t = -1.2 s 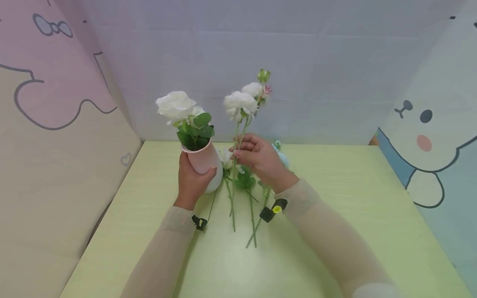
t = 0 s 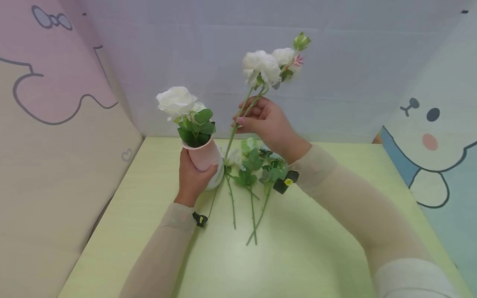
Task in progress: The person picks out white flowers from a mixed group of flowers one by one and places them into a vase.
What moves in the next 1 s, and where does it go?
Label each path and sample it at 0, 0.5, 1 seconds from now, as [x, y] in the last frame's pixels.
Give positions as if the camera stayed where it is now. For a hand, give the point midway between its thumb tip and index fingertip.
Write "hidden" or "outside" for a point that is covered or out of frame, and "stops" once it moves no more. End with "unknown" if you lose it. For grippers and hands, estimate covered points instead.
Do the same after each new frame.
white peony stem with buds: [261, 85] [270, 63] [277, 47]
right hand: [237, 116] [241, 92] [245, 71]

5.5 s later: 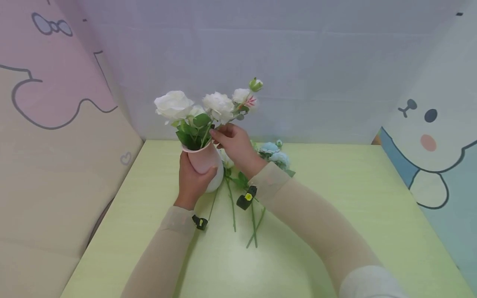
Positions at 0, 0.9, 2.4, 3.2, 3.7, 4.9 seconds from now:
right hand: [211, 132] [214, 130] [230, 151] [220, 186] [215, 193] [226, 183]

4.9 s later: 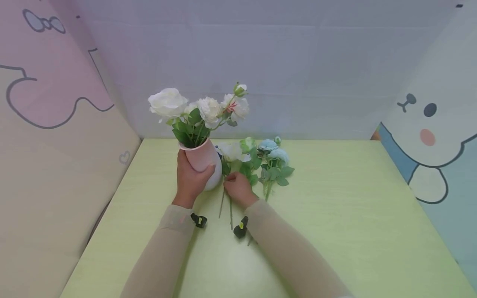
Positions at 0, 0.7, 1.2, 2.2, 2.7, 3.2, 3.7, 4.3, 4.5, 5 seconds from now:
white and yellow iris: [231, 160] [231, 159] [234, 154] [245, 144] [261, 138] [264, 129] [262, 115] [262, 94] [261, 90] [254, 82]
right hand: [224, 181] [227, 180] [227, 174] [233, 163] [237, 154] [238, 146] [236, 136] [231, 120] [229, 116] [222, 109]

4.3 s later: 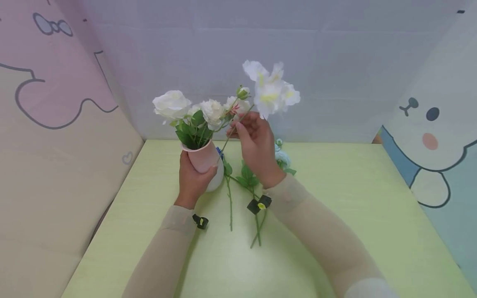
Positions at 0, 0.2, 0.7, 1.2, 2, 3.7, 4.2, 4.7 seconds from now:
white and yellow iris: [265, 97] [263, 93] [256, 85] [242, 87] [224, 98] hidden [213, 132] hidden
right hand: [234, 122] [231, 118] [225, 111] [219, 113] [210, 121] unknown

